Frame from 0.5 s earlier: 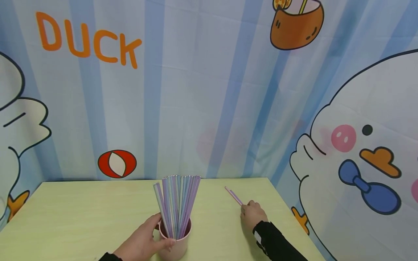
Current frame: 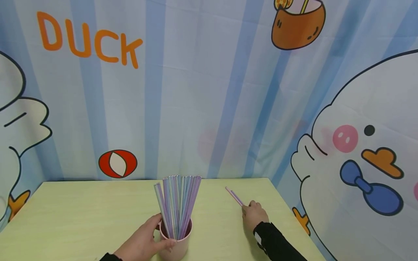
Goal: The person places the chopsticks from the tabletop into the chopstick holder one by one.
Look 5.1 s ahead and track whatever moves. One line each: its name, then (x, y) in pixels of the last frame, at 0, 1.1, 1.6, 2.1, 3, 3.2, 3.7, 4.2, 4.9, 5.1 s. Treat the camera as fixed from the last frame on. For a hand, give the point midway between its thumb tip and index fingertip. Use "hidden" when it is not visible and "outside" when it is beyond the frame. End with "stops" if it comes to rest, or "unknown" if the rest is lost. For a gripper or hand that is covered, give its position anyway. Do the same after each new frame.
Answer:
pink chopstick: (245, 209) (228, 220) (222, 208) (223, 191) (208, 179) (204, 185) (200, 195) (195, 205) (190, 211) (190, 211)
right hand: (241, 206) (226, 212) (220, 201) (220, 183) (209, 173) (205, 177) (201, 187) (196, 199) (192, 207) (195, 206)

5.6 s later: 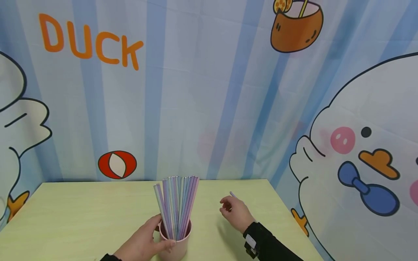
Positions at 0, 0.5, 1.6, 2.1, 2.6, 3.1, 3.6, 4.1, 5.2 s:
purple chopstick: (251, 215) (251, 215) (249, 216) (242, 218) (231, 215) (222, 205) (214, 186) (203, 185) (191, 212)
right hand: (219, 201) (237, 202) (241, 209) (237, 210) (227, 206) (219, 189) (214, 174) (206, 174) (193, 203)

